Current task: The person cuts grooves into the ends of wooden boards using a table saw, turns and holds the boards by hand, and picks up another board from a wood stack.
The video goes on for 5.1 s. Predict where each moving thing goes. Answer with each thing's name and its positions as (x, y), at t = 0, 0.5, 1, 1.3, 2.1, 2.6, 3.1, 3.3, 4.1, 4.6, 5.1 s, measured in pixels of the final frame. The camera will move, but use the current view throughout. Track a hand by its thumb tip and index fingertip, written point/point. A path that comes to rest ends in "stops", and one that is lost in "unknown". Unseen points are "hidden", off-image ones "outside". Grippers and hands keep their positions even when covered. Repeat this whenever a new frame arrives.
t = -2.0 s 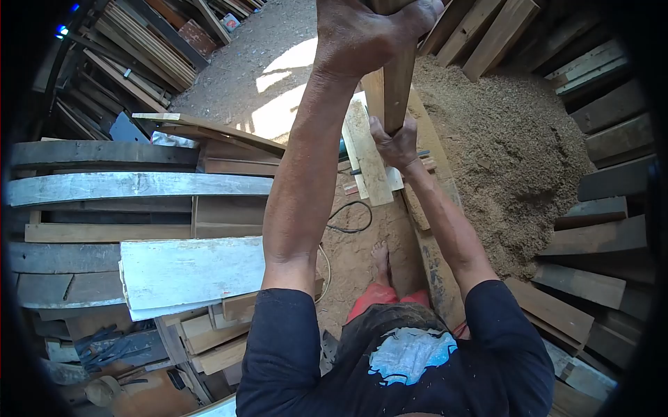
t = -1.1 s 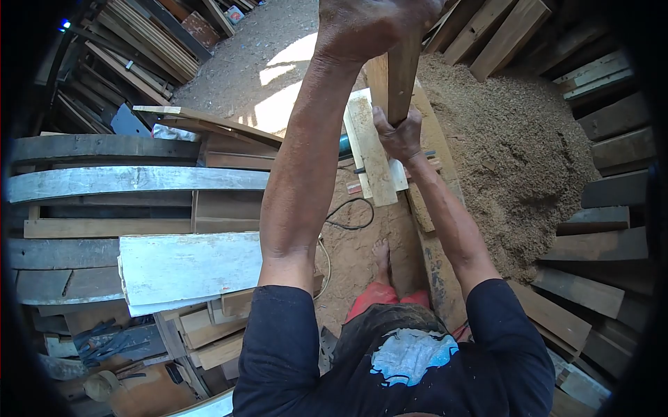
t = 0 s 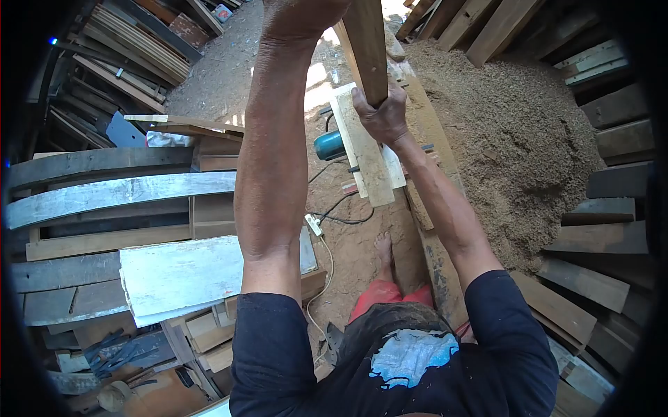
thick wooden board with grooved ends: (365, 42) (359, 41) (355, 39) (353, 39) (354, 39) (344, 27) (331, 1) outside (481, 216) (480, 247) (483, 253)
right hand: (355, 89)/(364, 75) (352, 90)/(366, 54) (348, 84)/(363, 49) (345, 81)/(359, 46) (344, 67)/(352, 60) (340, 66)/(350, 35) (333, 49)/(342, 32) (328, 41)/(334, 24) (601, 178)/(585, 152) (554, 161)/(550, 157) (549, 172)/(543, 164)

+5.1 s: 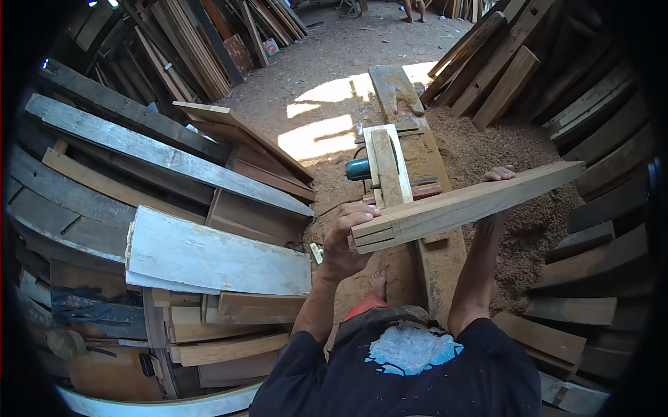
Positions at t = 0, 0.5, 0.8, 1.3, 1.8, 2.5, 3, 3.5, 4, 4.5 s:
thick wooden board with grooved ends: (472, 204) (475, 210) (479, 205) (491, 218) (491, 223) (464, 132) (443, 116) (441, 106) (432, 102) (425, 93)
left hand: (388, 240)/(371, 218) (395, 247)/(380, 221) (404, 252)/(399, 216) (473, 272)/(489, 208) (400, 273)/(424, 183) (485, 92)/(469, 58) (468, 75)/(432, 15) (462, 100)/(423, 32) (455, 90)/(413, 26) (445, 78)/(405, 21)
right hand: (517, 174)/(511, 166) (517, 183)/(512, 174) (531, 195)/(516, 177) (510, 203)/(502, 192) (530, 198)/(519, 187) (488, 135)/(463, 99) (431, 160)/(440, 124) (415, 168)/(423, 146) (406, 162)/(410, 156) (403, 146)/(407, 147)

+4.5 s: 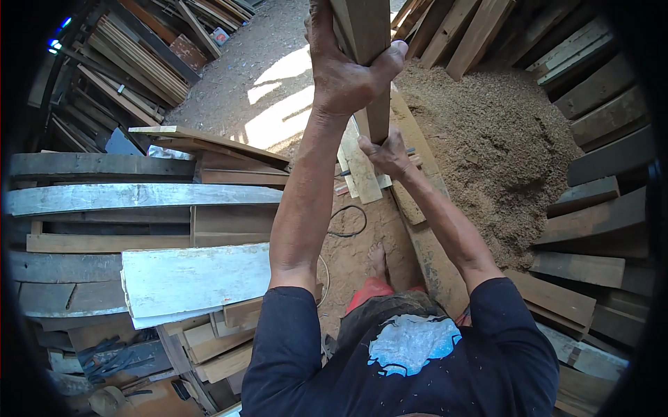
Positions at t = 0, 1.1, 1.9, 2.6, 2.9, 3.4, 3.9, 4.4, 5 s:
thick wooden board with grooved ends: (371, 68) (355, 65) (344, 50) (340, 46) (331, 36) outside (468, 137) (462, 211) (463, 211)
left hand: (391, 47)/outside (366, 21)/outside outside outside outside unknown
right hand: (360, 135)/(366, 133) (348, 109)/(355, 105) (338, 90)/(347, 75) (337, 83)/(346, 53) (332, 73)/(339, 47) (322, 35)/(331, 16) (561, 144)/(541, 103) (517, 141)/(515, 142) (514, 151)/(505, 144)

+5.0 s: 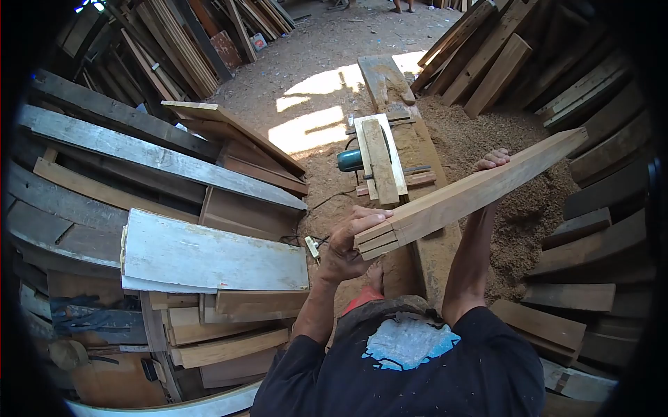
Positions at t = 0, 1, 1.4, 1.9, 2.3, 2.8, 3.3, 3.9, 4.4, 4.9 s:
thick wooden board with grooved ends: (475, 192) (475, 217) (485, 218) (502, 238) (502, 236) (543, 188) (481, 128) (441, 105) (426, 93) (413, 87)
left hand: (388, 249)/(384, 220) (435, 236)/(446, 215) (461, 261)/(461, 208) (415, 263)/(436, 241) (417, 263)/(430, 241) (423, 187)/(394, 136) (517, 82)/outside (469, 75)/outside (450, 75)/outside (432, 58)/outside
right hand: (515, 161)/(508, 153) (517, 216)/(517, 203) (518, 223)/(514, 211) (543, 229)/(532, 212) (546, 227)/(535, 209) (558, 199)/(562, 186) (453, 141)/(472, 118) (409, 171)/(414, 163) (403, 157)/(409, 158) (395, 142)/(402, 145)

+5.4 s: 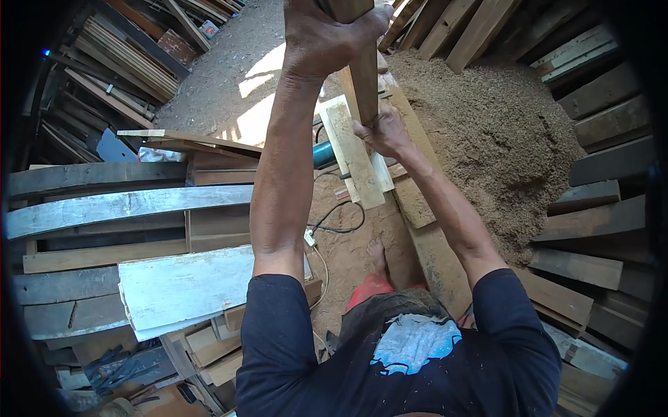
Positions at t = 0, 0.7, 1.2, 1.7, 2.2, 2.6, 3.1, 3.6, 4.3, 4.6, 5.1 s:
thick wooden board with grooved ends: (360, 65) (338, 37) (321, 13) (357, 37) (413, 128) (421, 125) (404, 110) (388, 97) (364, 73) (357, 66) (345, 54)
left hand: (377, 9)/outside outside outside (125, 7)/outside (469, 60)/outside (490, 99)/outside (465, 82)/outside (436, 52)/outside (380, 9)/outside (371, 0)/outside outside
right hand: (359, 126)/(362, 114) (339, 90)/(346, 86) (327, 69)/(332, 56) (408, 79)/(394, 53) (398, 196)/(416, 126) (395, 188)/(405, 181) (381, 171)/(390, 173) (371, 156)/(383, 156) (359, 126)/(368, 123) (356, 117)/(362, 110) (348, 103)/(355, 95)

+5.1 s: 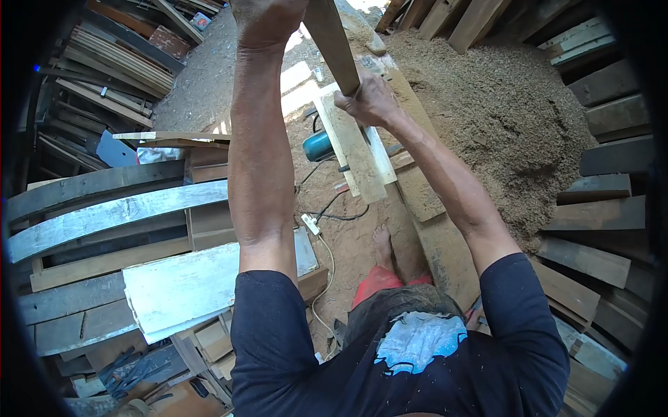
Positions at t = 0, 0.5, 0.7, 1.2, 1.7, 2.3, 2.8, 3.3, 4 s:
thick wooden board with grooved ends: (330, 40) (323, 27) (324, 27) outside (545, 178) (402, 390) (305, 403) (301, 368) (280, 370)
right hand: (340, 93)/(349, 83) (335, 82)/(339, 47) (333, 80)/(336, 44) (294, 30)/outside (635, 234)/(625, 154) (518, 269)/(512, 290) (448, 366)/(413, 316) (473, 294)/(467, 249) (356, 314)/(346, 316)

